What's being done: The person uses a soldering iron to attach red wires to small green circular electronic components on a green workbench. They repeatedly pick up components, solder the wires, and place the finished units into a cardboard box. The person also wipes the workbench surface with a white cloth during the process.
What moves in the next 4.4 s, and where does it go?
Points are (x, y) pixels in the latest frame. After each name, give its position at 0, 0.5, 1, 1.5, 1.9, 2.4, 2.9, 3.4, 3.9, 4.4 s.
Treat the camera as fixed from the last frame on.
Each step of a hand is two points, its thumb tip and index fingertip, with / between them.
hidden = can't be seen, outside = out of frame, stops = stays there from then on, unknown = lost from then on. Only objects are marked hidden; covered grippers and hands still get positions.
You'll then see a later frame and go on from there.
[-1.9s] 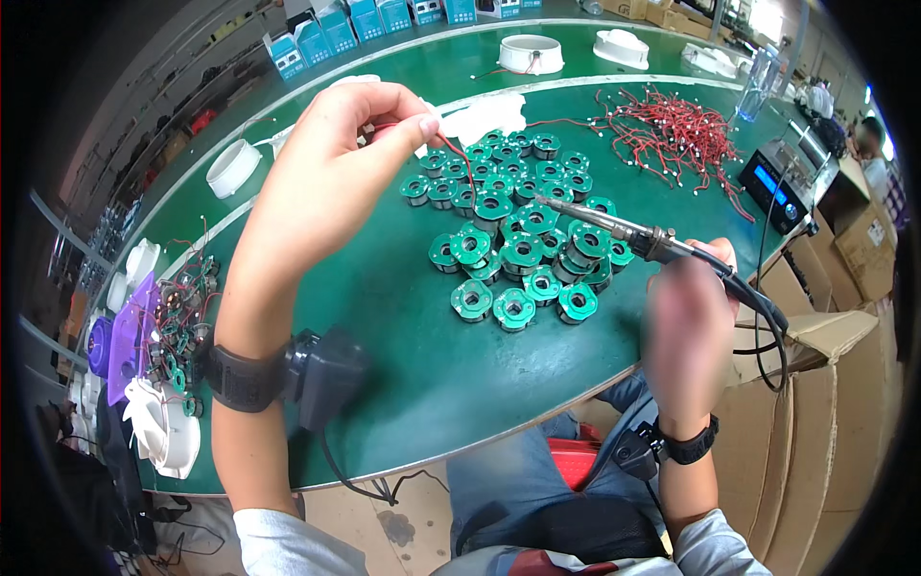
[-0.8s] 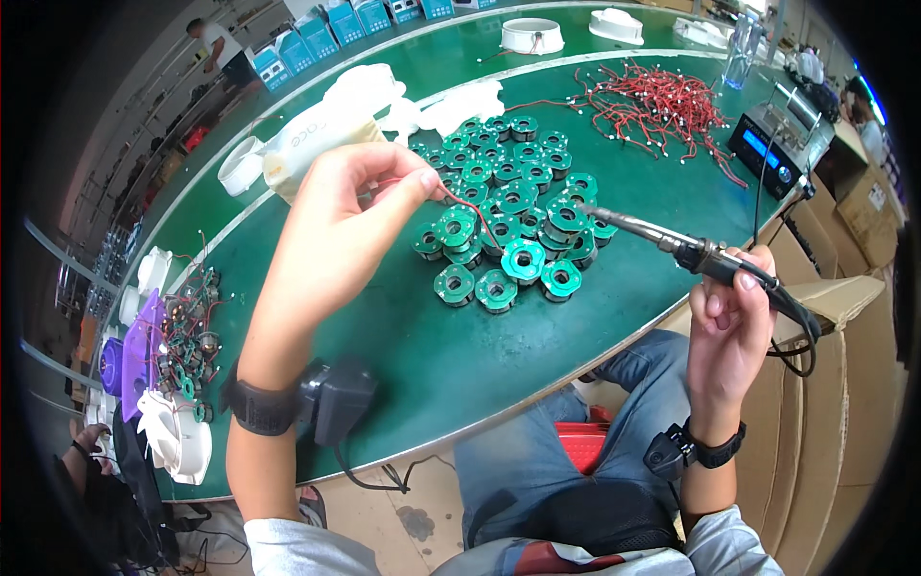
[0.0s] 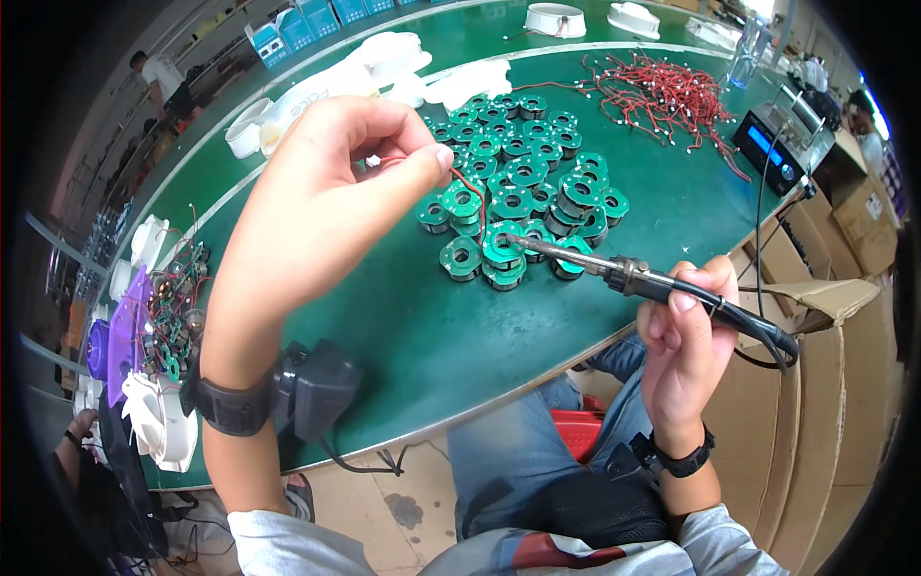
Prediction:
soldering iron: (633, 276) (613, 283) (606, 285) (605, 285) (605, 287) (656, 280) (687, 267) (630, 303) (613, 285) (612, 282)
red and black wire with white plug: (463, 179) (467, 180) (468, 182) (468, 180) (474, 183) (467, 181) (468, 168) (478, 157) (486, 158) (487, 161)
left hand: (444, 161)/(418, 181) (449, 165)/(416, 183) (455, 162)/(421, 180) (455, 162)/(424, 185) (464, 161)/(431, 185) (448, 164)/(422, 178) (452, 143)/(436, 180) (457, 134)/(466, 159) (458, 137)/(470, 162) (465, 137)/(473, 161)
right hand: (680, 288)/(690, 286) (658, 295)/(668, 290) (656, 298)/(665, 293) (652, 299)/(663, 293) (650, 303)/(664, 294) (706, 293)/(715, 295) (731, 285)/(739, 288) (679, 316)/(692, 309) (660, 299)/(678, 299) (655, 294)/(675, 297)

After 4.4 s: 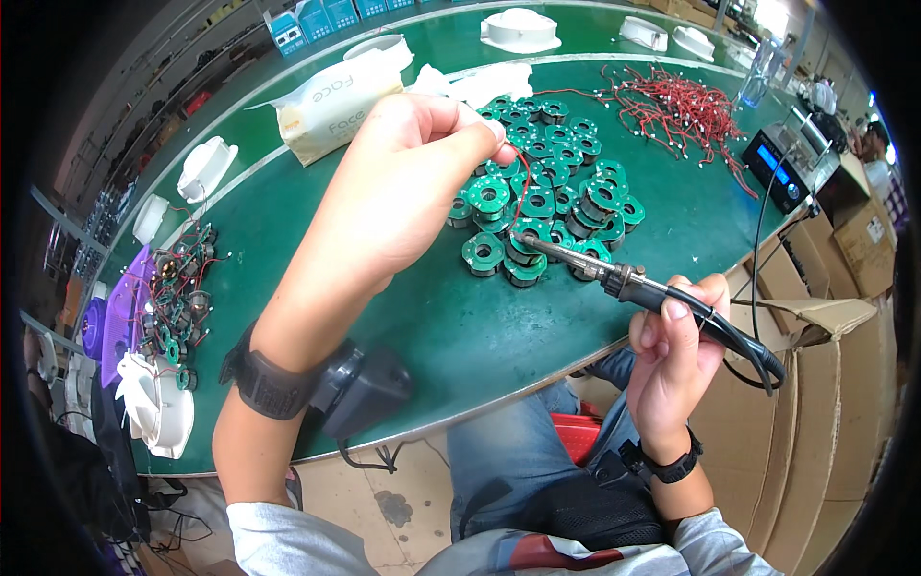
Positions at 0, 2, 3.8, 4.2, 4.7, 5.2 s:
soldering iron: (630, 284) (730, 312) (736, 334) (729, 331) (684, 252) (676, 263)
green circular component: hidden hidden (577, 195) (542, 197) (562, 212) (560, 210)
red and black wire with white plug: hidden hidden (540, 115) (493, 119) (506, 135) (503, 136)
left hand: (504, 133)/(507, 157) (185, 374)/(182, 372) (511, 56)/(498, 53) (457, 60)/(449, 73) (475, 80)/(453, 97) (471, 79)/(448, 98)
right hand: (671, 297)/(688, 301) (763, 327)/(755, 304) (772, 342)/(773, 347) (769, 338)/(769, 339) (731, 266)/(742, 271) (719, 278)/(729, 296)

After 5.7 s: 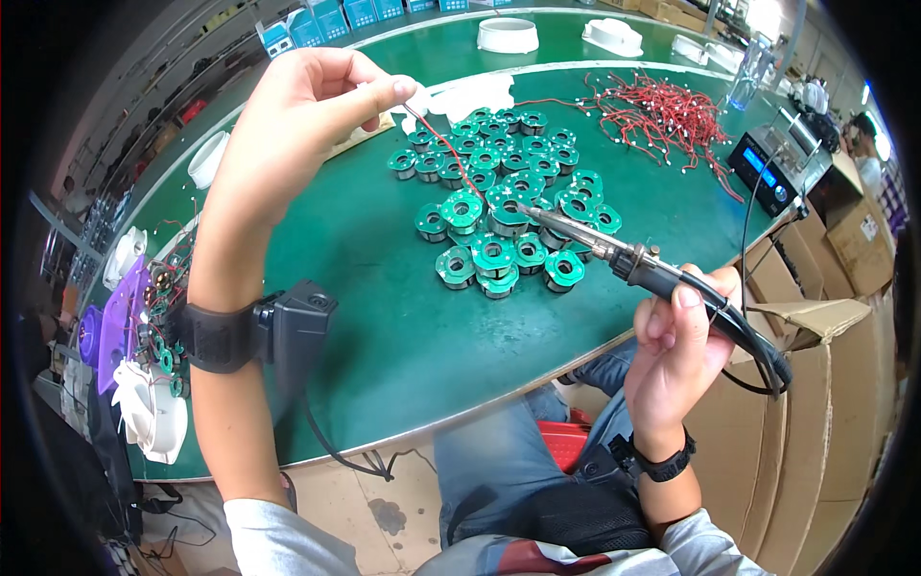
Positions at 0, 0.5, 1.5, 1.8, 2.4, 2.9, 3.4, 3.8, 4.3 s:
soldering iron: (638, 265) (614, 260) (610, 256) (620, 256) (741, 264) (763, 296) (757, 275) (756, 288) (752, 292)
red and black wire with white plug: (446, 144) (442, 155) (441, 154) (411, 148) (434, 106) hidden hidden hidden hidden
red and black wire with white plug: hidden hidden hidden hidden hidden hidden (264, 275) (264, 275) (237, 290)
left hand: (416, 92)/(392, 113) (415, 103)/(385, 122) (415, 104)/(381, 119) (409, 99)/(387, 119) (417, 59)/(421, 69) (544, 56)/(528, 36) (156, 303)/(157, 295) (241, 298)/(241, 282) (238, 293)/(234, 288)
right hand: (681, 285)/(701, 288) (654, 276)/(678, 282) (657, 264)/(673, 280) (669, 261)/(681, 283) (778, 283)/(772, 296) (793, 314)/(787, 311) (787, 293)/(770, 290) (785, 303)/(773, 298) (783, 308)/(775, 303)

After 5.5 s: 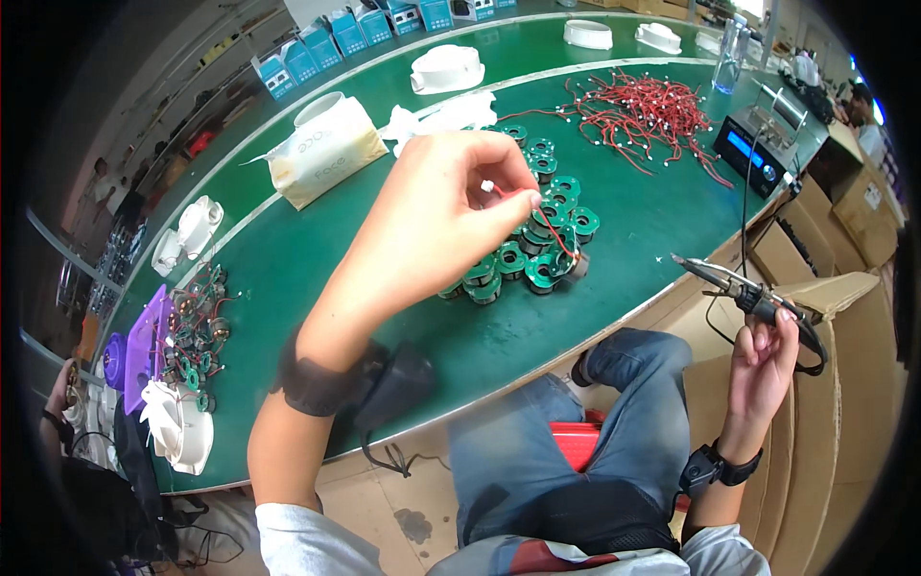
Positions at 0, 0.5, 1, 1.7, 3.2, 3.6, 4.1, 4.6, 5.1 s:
soldering iron: (751, 297) (749, 299) (734, 297) (663, 277) (705, 298) (656, 317) (641, 317) (626, 320) (622, 322)
green circular component: (573, 266) (523, 259) (547, 268) (534, 266) (525, 294) stops
red and black wire with white plug: (541, 216) (541, 160) (526, 189) (497, 192) (508, 227) (507, 240) (513, 244) stops
left hand: (529, 201)/(519, 205) (562, 158)/(548, 171) (521, 166)/(514, 175) (474, 165)/(460, 176) (505, 217)/(488, 215) (500, 232)/(472, 225) (508, 240)/(488, 249) (502, 233)/(475, 247) (510, 241)/(479, 252)
right hand: (784, 309)/(778, 318) (781, 313)/(775, 316) (771, 307)/(767, 311) (707, 281)/(708, 287) (746, 307)/(744, 302) (699, 322)/(705, 318) (685, 322)/(691, 323) (671, 330)/(679, 316) (666, 334)/(676, 318)

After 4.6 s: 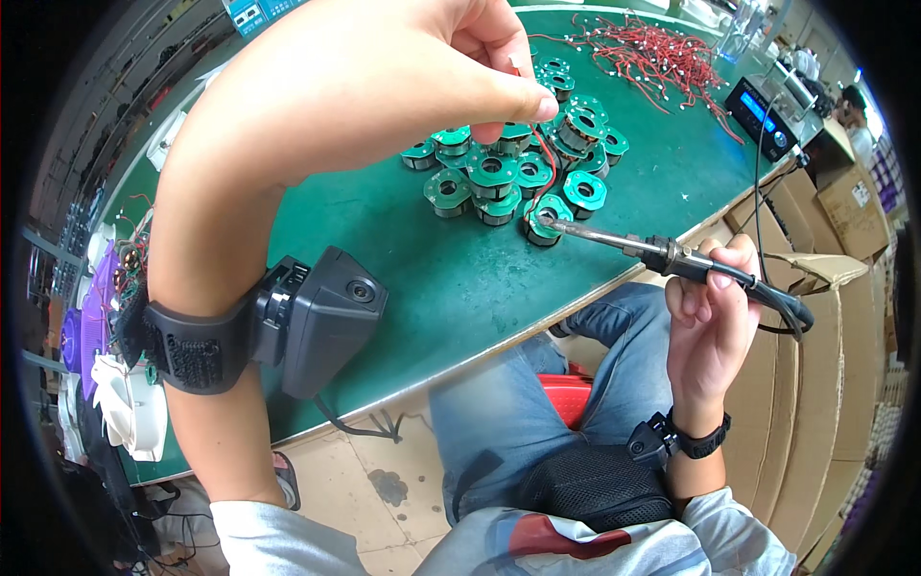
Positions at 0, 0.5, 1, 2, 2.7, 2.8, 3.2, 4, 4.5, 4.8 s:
soldering iron: (666, 255) (662, 257) (660, 258) (670, 252) (666, 251) (666, 251) (665, 253) (796, 250) (798, 268) (789, 264)
red and black wire with white plug: (545, 150) (546, 149) (546, 149) (539, 156) (539, 155) (538, 155) (558, 137) (600, 98) hidden hidden
left hand: (580, 100)/(528, 123) (591, 113)/(535, 130) (570, 114)/(513, 127) (582, 118)/(524, 136) (568, 119)/(512, 146) (574, 122)/(518, 147) unknown
right hand: (720, 270)/(722, 256) (716, 274)/(720, 258) (714, 272)/(719, 261) (721, 258)/(726, 269) (718, 254)/(725, 272) (717, 253)/(724, 272) (716, 251)/(725, 272) (828, 272)/(815, 264) (812, 282)/(808, 289) (801, 279)/(799, 292)

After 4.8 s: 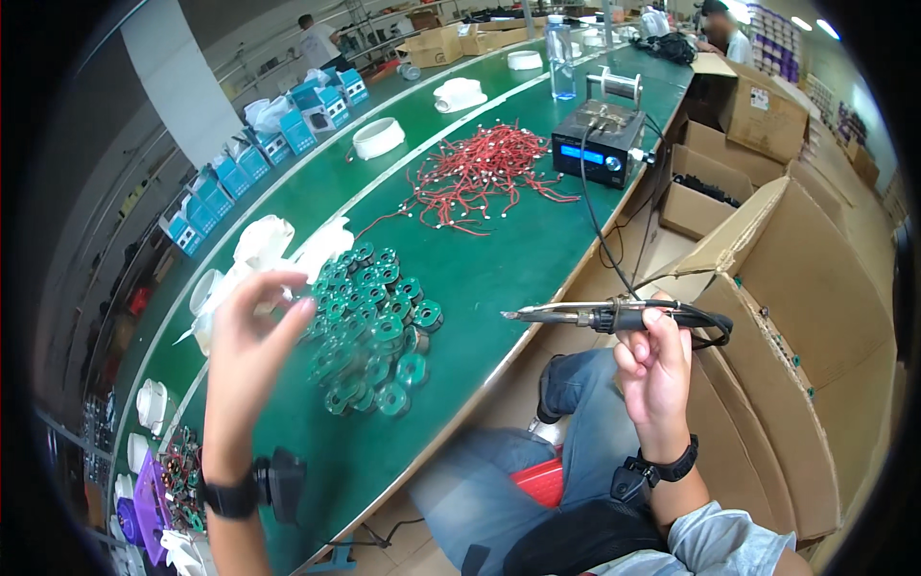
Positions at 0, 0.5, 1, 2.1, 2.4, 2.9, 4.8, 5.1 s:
soldering iron: (616, 315) (559, 317) (513, 311) (508, 283) (506, 281) (496, 283) stops
white tissue: hidden hidden hidden hidden hidden hidden (122, 234) (353, 358)
left hand: (308, 314)/(299, 290) (335, 534)/(324, 527) (402, 548)/(391, 540) (485, 492)/(482, 490) (484, 492)/(480, 487) (478, 497)/(467, 489) (506, 481)/(502, 466) (517, 488)/(517, 471)
right hand: (650, 310)/(658, 320) (602, 316)/(607, 296) (598, 320)/(554, 281) (557, 301)/(560, 281) (558, 315)/(577, 286) (556, 427)/(557, 414) (165, 272)/(157, 223) (407, 475)/(383, 421)

